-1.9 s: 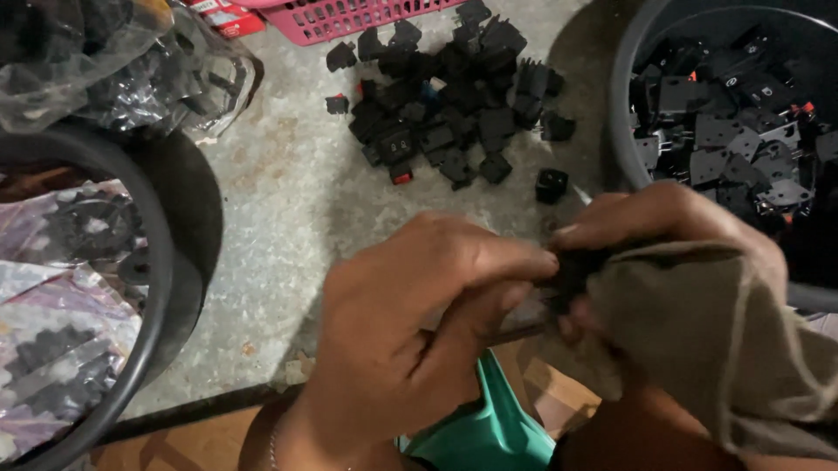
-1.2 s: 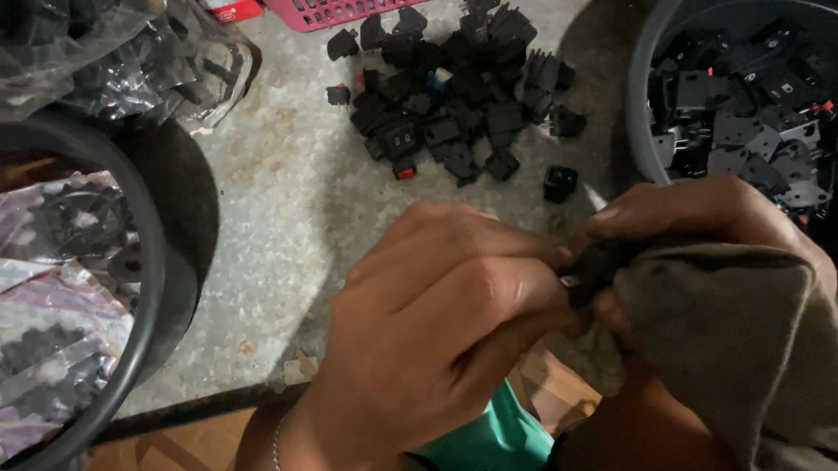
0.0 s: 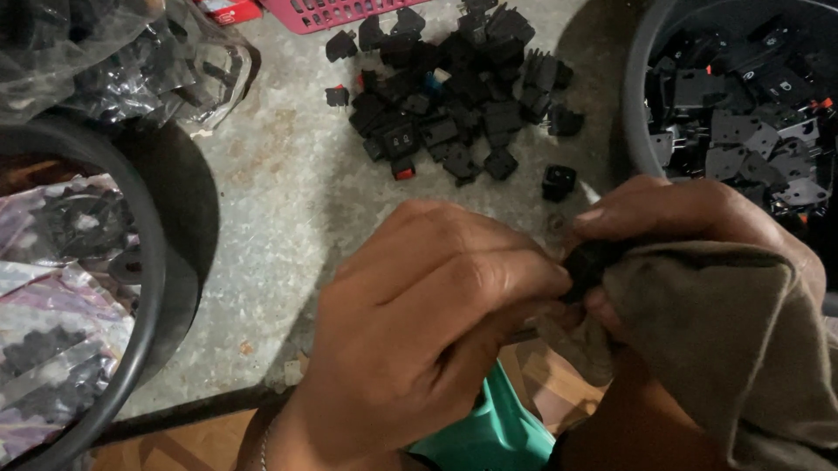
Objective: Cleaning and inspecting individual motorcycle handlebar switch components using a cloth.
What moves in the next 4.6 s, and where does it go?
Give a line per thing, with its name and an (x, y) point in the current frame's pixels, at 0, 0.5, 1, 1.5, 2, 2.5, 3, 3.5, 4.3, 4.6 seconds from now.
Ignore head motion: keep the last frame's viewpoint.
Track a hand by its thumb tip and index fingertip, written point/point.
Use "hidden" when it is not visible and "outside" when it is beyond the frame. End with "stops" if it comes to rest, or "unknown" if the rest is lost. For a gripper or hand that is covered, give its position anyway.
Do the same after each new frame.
olive-brown cloth: (714, 340) (548, 349) (529, 390) (510, 374) (517, 330) (498, 277) (545, 217) (593, 210) (544, 259) (572, 302)
small black switch with metal terminals: (585, 267) (465, 227) (668, 198) hidden hidden hidden hidden hidden hidden hidden
small black switch with white pin: hidden hidden hidden hidden (463, 213) (460, 212) (487, 217) (512, 247) (531, 265) (519, 266)
left hand: (555, 302)/(557, 287) (450, 256)/(451, 239) (630, 255)/(643, 196) (477, 211)/(490, 190) (434, 240)/(455, 216) (457, 238)/(473, 185) (481, 259)/(483, 186) (497, 276)/(490, 224) (526, 287)/(537, 252) (523, 308)/(547, 239)
right hand: (581, 314)/(594, 223) (550, 261)/(507, 266) (534, 351)/(499, 335) (556, 404)/(490, 344) (524, 379)/(541, 303) (520, 279)/(515, 246) (608, 211)/(629, 188) (729, 169)/(703, 153) (567, 279)/(582, 257) (581, 250)/(603, 219)

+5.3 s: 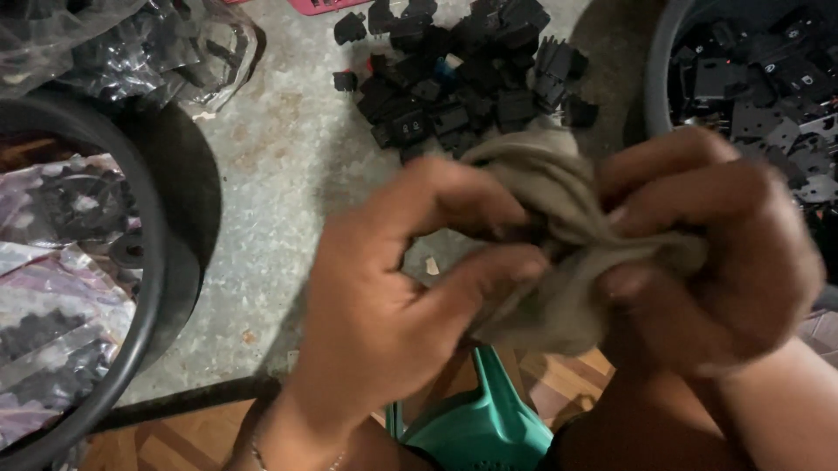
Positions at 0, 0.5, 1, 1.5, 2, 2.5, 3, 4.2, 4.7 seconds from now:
olive-brown cloth: (570, 242) (575, 236) (564, 252) (560, 250) (521, 263) (512, 263) (509, 261) (530, 278) (530, 278)
small black switch with white pin: (530, 234) (513, 250) (378, 146) (372, 162) (374, 171) (382, 201) hidden (540, 281) (568, 296)
tiny dark round cap: (405, 227) (405, 227) (405, 227) (405, 227) (405, 227) (405, 227) (421, 233) hidden (597, 301)
left hand: (548, 268)/(525, 223) (572, 280)/(535, 255) (388, 160)/(366, 132) (387, 186)/(387, 163) (406, 179)/(386, 161) (395, 206)/(392, 193) (408, 250)/(428, 222) (540, 311)/(513, 270) (567, 343)/(522, 308)
right hand: (607, 272)/(638, 216) (566, 286)/(610, 233) (579, 260)/(616, 214) (560, 258)/(590, 218) (519, 279)/(524, 245) (521, 284)/(526, 243) (524, 287)/(516, 244) (583, 299)/(597, 272) (587, 326)/(615, 279)

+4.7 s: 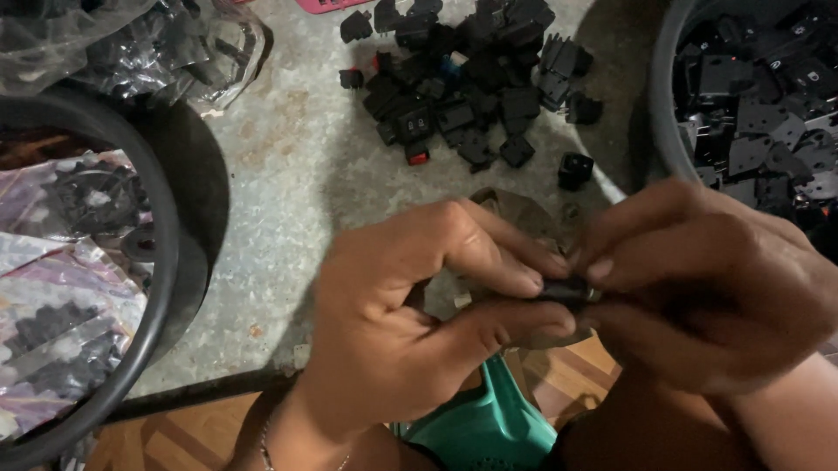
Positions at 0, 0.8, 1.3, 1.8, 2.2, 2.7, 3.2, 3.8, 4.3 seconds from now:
small black switch with white pin: (563, 289) (579, 290) (581, 301) (593, 292) (605, 288) (571, 296) (500, 230) (554, 270) hidden
tiny dark round cap: (592, 293) (592, 292) (592, 307) (617, 291) (621, 286) (629, 281) hidden hidden hidden
left hand: (562, 334)/(517, 300) (565, 293)/(568, 276) (568, 300)/(570, 297) (591, 308)/(571, 297) (601, 302)/(586, 304) (562, 307)/(568, 277) (499, 264)/(510, 206) (551, 300)/(564, 167) (513, 278)/(537, 226)
right hand: (584, 319)/(610, 272) (599, 310)/(608, 282) (608, 316)/(617, 310) (638, 302)/(644, 303) (612, 317)/(653, 350) (645, 274)/(635, 235) (776, 176)/(789, 142) (598, 272)/(600, 220) (690, 199)/(695, 167)

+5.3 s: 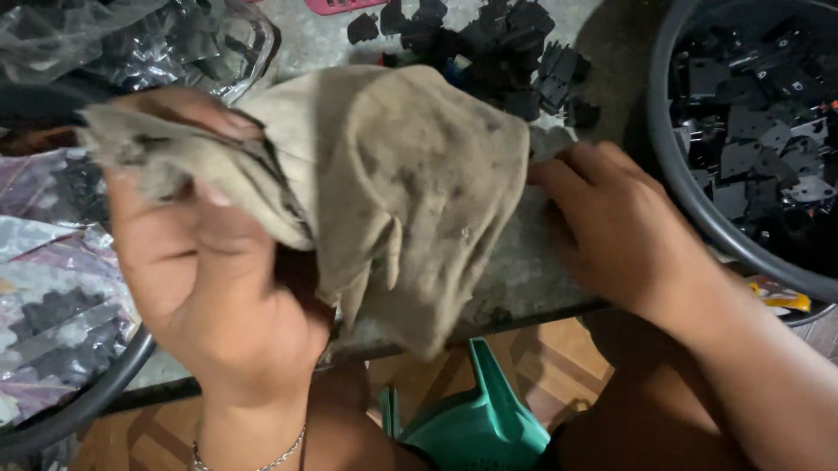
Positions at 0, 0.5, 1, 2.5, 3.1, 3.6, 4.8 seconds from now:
olive-brown cloth: (373, 190) (477, 165) (577, 211) (544, 266) (551, 245) (610, 209) (589, 265)
square black switch housing: (574, 160) (564, 187) (596, 240) (596, 254) (635, 248) hidden (626, 299)
left hand: (235, 191)/(209, 119) (430, 196)/(418, 166) (566, 301)/(566, 278) (557, 241)/(564, 205) (546, 272)/(532, 206) (613, 392)/(654, 299) (568, 318)/(610, 270)
right hand: (559, 221)/(527, 170) (565, 234)/(576, 165) (580, 265)/(591, 204) (589, 283)/(603, 222) (623, 281)/(678, 236) (627, 335)/(629, 322) (581, 324)/(634, 310)

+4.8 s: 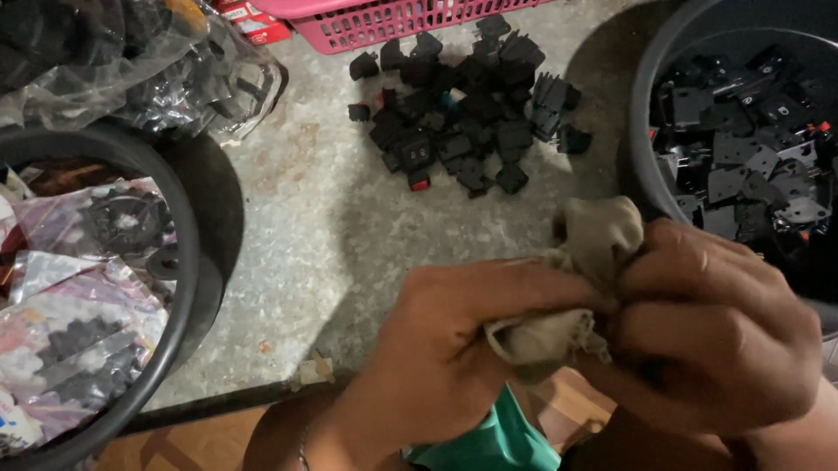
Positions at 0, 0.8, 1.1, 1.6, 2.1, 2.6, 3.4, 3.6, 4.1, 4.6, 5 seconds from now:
olive-brown cloth: (570, 288) (519, 297) (428, 208) (295, 145) (331, 153) (467, 225) (559, 290) (578, 281) (517, 238) (479, 171) (550, 255)
black rocker switch: (511, 178) (511, 178) (511, 178) (511, 178) (476, 210) (545, 236) (535, 264) (532, 272) (525, 294) (636, 246) (603, 303)
left hand: (555, 338)/(592, 292) (556, 319)/(552, 295) (443, 239)/(416, 186) (237, 228)/(269, 101) (295, 231)/(308, 113) (491, 361)/(468, 150) (534, 346)/(602, 292) (538, 356)/(612, 317) (508, 294)/(546, 219) (470, 288)/(517, 164) (571, 342)/(568, 188)
right hand: (573, 344)/(622, 330) (582, 349)/(598, 293) (756, 195)/(730, 207) (511, 259)/(490, 188) (513, 237)/(491, 201) (563, 259)/(594, 208) (579, 314)/(596, 324) (601, 350)/(601, 323) (540, 312)/(554, 259) (594, 273)/(730, 223) (562, 307)/(610, 282)

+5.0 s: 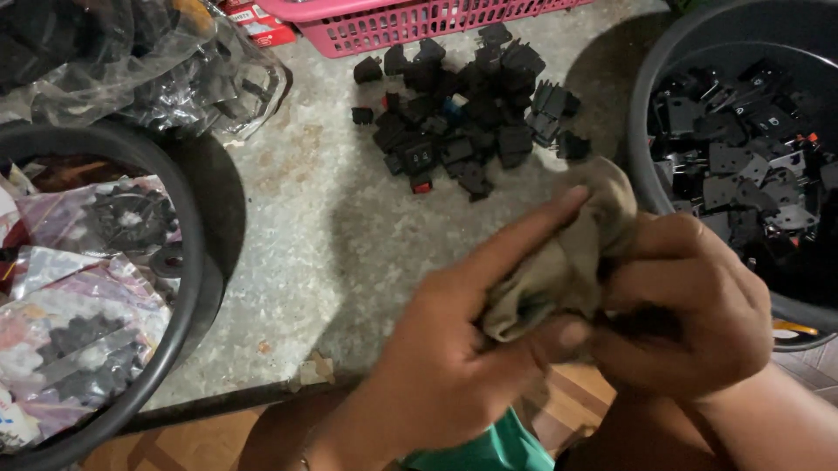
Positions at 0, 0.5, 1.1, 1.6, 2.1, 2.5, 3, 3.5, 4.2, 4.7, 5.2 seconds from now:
olive-brown cloth: (563, 262) (583, 281) (484, 249) (497, 183) (614, 282) (583, 258) (575, 238) (615, 212) (518, 255) (556, 260) (563, 267)
black rocker switch: (615, 307) (647, 274) (686, 235) hidden hidden hidden hidden hidden hidden hidden hidden
black switch with white symbols: (419, 157) (419, 157) (419, 157) (419, 157) (419, 157) (416, 173) (409, 180) (442, 217) (480, 279) (535, 284) (524, 284)
left hand: (582, 345)/(581, 199) (555, 344)/(610, 247) (509, 268)/(511, 199) (515, 257)/(497, 139) (399, 184)/(409, 143) (412, 193)/(421, 147) (401, 188)/(417, 156) (471, 240)/(463, 174) (535, 305)/(550, 271) (546, 311)/(549, 280) (551, 299)/(554, 280)
right hand: (566, 315)/(614, 291) (565, 355)/(600, 331) (687, 278)/(694, 270) (574, 297)/(578, 249) (698, 253)/(666, 255) (672, 249)/(647, 242) (706, 214)/(659, 221) (694, 266)/(686, 267) (550, 321)/(536, 213) (559, 334)/(561, 252) (561, 324)/(551, 274)

